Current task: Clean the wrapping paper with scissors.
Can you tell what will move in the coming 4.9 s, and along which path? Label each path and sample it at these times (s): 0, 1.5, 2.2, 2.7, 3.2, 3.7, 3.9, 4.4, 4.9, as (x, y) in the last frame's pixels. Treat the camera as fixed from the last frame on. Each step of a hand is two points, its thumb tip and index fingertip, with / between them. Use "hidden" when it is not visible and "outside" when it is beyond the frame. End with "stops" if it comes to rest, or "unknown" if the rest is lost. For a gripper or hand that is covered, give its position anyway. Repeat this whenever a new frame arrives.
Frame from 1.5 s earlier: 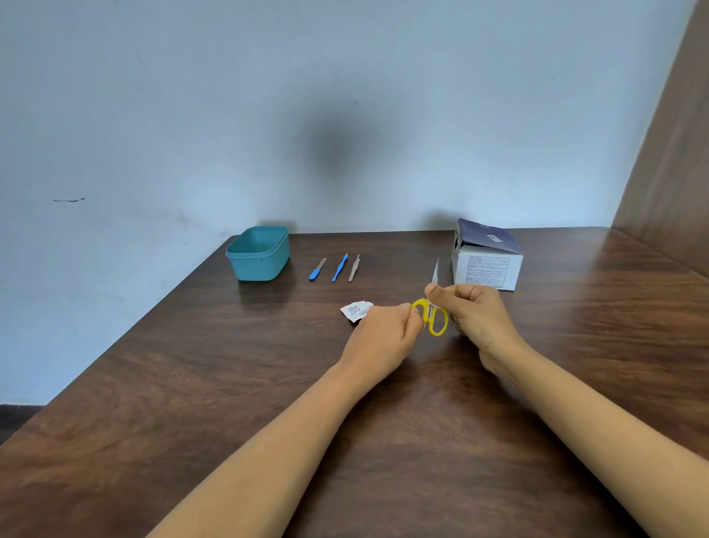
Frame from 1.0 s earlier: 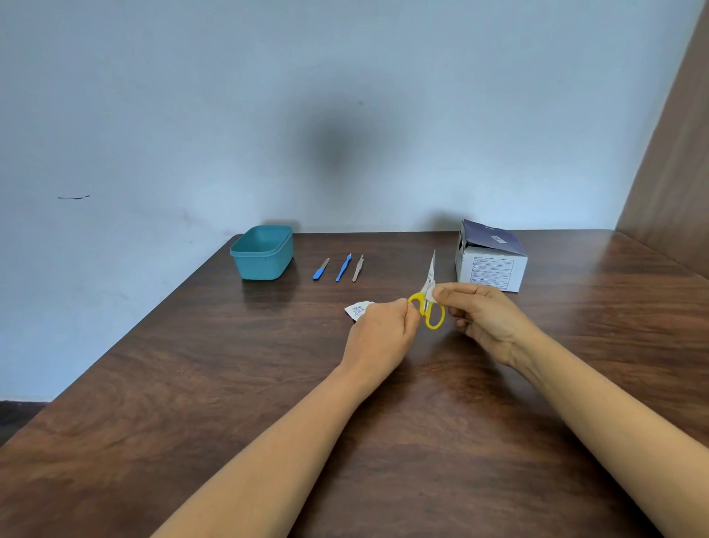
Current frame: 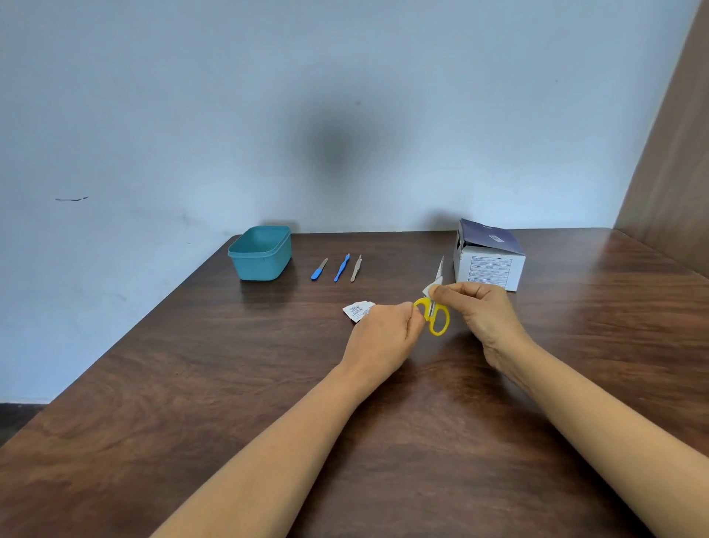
yellow-handled scissors: (433, 302) (445, 309) (448, 309) (424, 289) (428, 293) (422, 287) (423, 287) (421, 287) (407, 279)
small white wipe: (431, 289) (445, 277) (466, 264) (437, 290) (439, 292) (442, 298) (437, 301) (434, 290) (418, 287)
left hand: (420, 303)/(403, 333) (427, 313)/(408, 340) (429, 313)/(410, 340) (406, 298)/(394, 327) (412, 297)/(396, 328) (406, 292)/(395, 322) (405, 293)/(394, 323) (408, 295)/(398, 328) (402, 300)/(408, 319)
right hand: (428, 288)/(429, 297) (441, 274)/(442, 280) (466, 259)/(473, 268) (436, 290)/(438, 297) (435, 291)/(439, 303) (437, 295)/(439, 306) (435, 299)/(436, 309) (432, 291)/(426, 296) (420, 289)/(412, 292)

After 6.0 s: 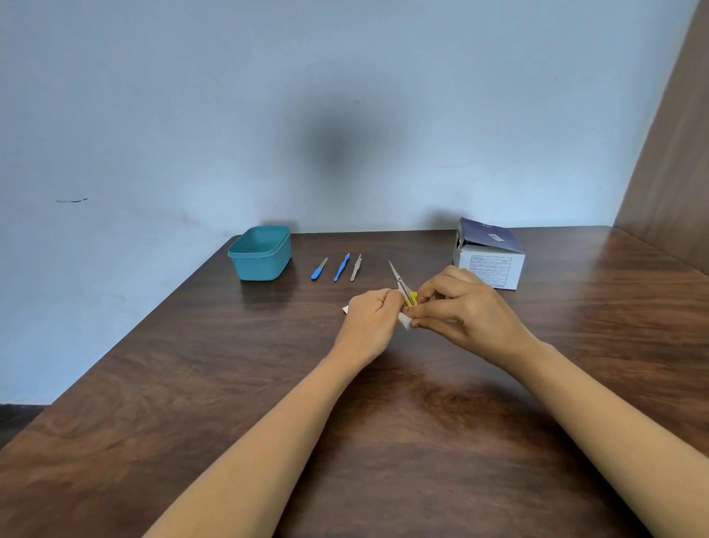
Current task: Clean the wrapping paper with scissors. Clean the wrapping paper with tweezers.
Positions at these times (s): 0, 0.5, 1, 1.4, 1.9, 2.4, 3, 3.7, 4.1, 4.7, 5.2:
yellow-handled scissors: (405, 293) (407, 289) (412, 289) (402, 281) (417, 290) (398, 271) (379, 268) (241, 214) (245, 229) (268, 253) hidden
small white wipe: (405, 321) (419, 293) (416, 302) (427, 281) (431, 299) (421, 290) (409, 291) (390, 256) (388, 252) stops
left hand: (394, 294)/(392, 321) (395, 287)/(405, 319) (407, 290)/(405, 319) (388, 279)/(396, 309) (408, 286)/(400, 315) (385, 274)/(397, 303) (366, 267)/(381, 295) (249, 224)/(224, 236) (244, 237)/(224, 236) (255, 247)/(253, 242) (263, 221)/(261, 217)
right hand: (409, 315)/(406, 311) (421, 293)/(419, 290) (417, 302)/(415, 301) (429, 285)/(430, 278) (428, 298)/(427, 299) (419, 293)/(408, 291) (405, 290)/(408, 287) (389, 251)/(392, 257) (386, 246)/(389, 252) stops

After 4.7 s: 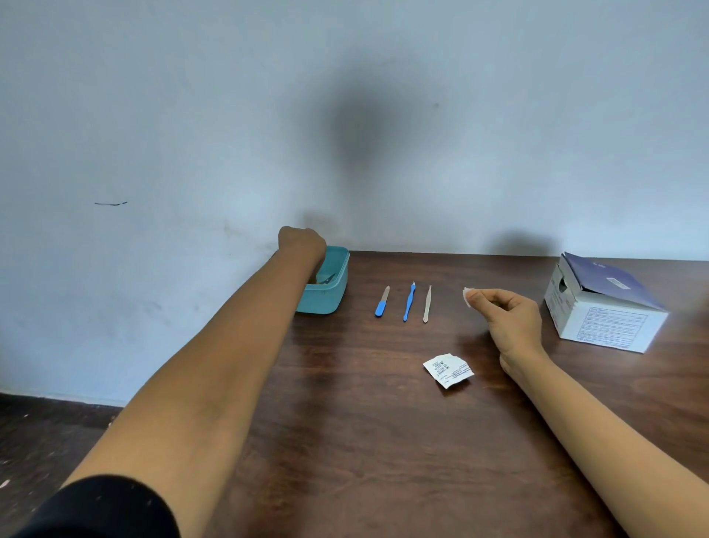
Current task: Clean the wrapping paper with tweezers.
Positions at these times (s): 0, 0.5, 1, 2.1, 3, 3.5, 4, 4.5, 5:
small white wipe: (466, 295) (471, 292) (481, 287) (505, 300) (502, 330) (510, 324) (512, 326) (529, 319) (521, 318)
metal tweezers: (428, 304) (428, 304) (428, 304) (451, 311) (489, 347) (496, 346) (493, 349) (509, 346) (504, 345)
left hand: (311, 274)/(307, 266) (321, 243)/(318, 238) (429, 286)/(406, 281) (448, 312)/(450, 325) (485, 345)/(486, 353) (490, 348)/(490, 353) (490, 347)/(491, 352) (504, 358)/(496, 369) (500, 357)/(489, 367)
right hand: (465, 288)/(468, 292) (470, 284)/(473, 290) (480, 284)/(483, 287) (501, 301)/(504, 298) (503, 330)/(502, 331) (511, 325)/(497, 324) (511, 325)/(508, 325) (521, 320)/(518, 319) (519, 317)/(517, 315)

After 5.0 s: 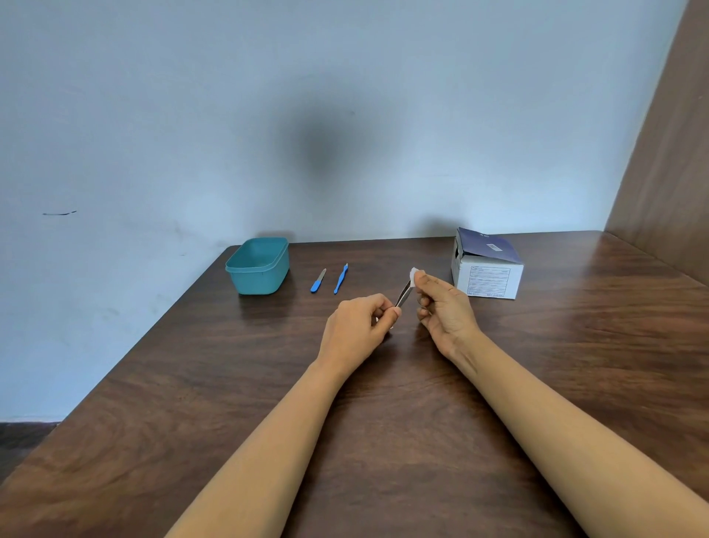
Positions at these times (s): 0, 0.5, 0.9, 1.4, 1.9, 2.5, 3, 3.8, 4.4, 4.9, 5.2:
right hand: (412, 276)/(410, 274) (411, 277)/(412, 276) (408, 279)/(410, 277) (414, 277)/(412, 272) (420, 273)/(411, 275) (418, 276)/(414, 273) (416, 272)/(415, 272) (423, 273)/(421, 271) (417, 276)/(418, 276) (408, 277)/(409, 278) (400, 285)/(405, 284)

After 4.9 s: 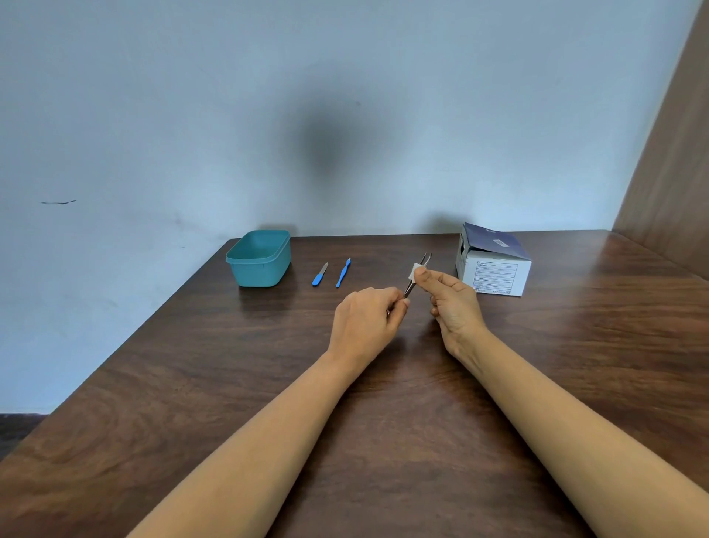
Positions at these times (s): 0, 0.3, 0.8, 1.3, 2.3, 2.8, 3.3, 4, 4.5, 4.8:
small white wipe: (414, 272) (411, 272) (400, 281) (403, 282) (410, 276) (400, 286) (429, 265) (449, 257) (436, 262) (438, 264)
left hand: (404, 294)/(399, 302) (402, 294)/(397, 304) (400, 293)/(392, 307) (398, 294)/(390, 308) (404, 296)/(395, 309) (395, 297)/(389, 307) (403, 296)/(393, 311) (386, 292)/(390, 307) (391, 291)/(400, 308) (392, 293)/(400, 309)
right hand: (413, 271)/(413, 271) (404, 278)/(410, 277) (396, 288)/(400, 288) (398, 287)/(403, 287) (407, 279)/(409, 284) (397, 288)/(400, 289) (427, 263)/(426, 267) (449, 256)/(456, 264) (434, 262)/(437, 268) (435, 264)/(442, 270)

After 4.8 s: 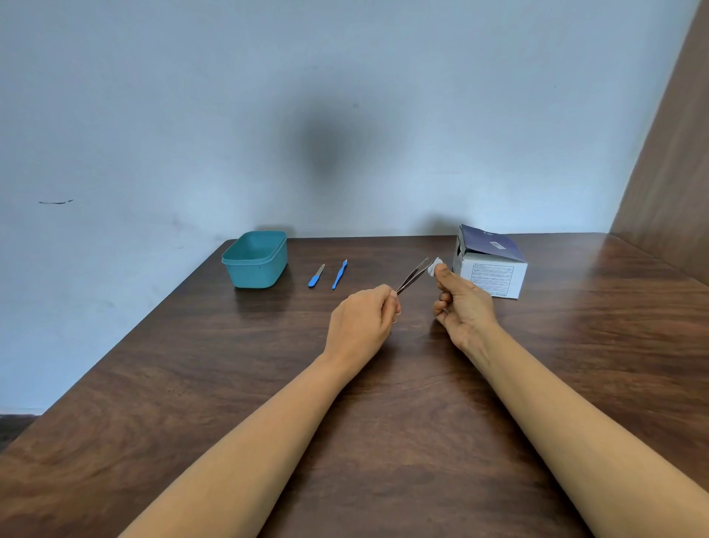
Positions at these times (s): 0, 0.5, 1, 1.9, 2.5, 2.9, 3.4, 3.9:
small white wipe: (434, 266) (431, 263) (434, 260) (427, 266) (429, 265) (432, 266) (427, 266) (420, 270)
right hand: (431, 265)/(438, 272) (431, 263)/(433, 268) (436, 262)/(437, 269) (427, 269)/(429, 266) (428, 267)/(433, 265) (430, 263)/(429, 265) (425, 266)/(425, 264) (419, 269)/(420, 269)

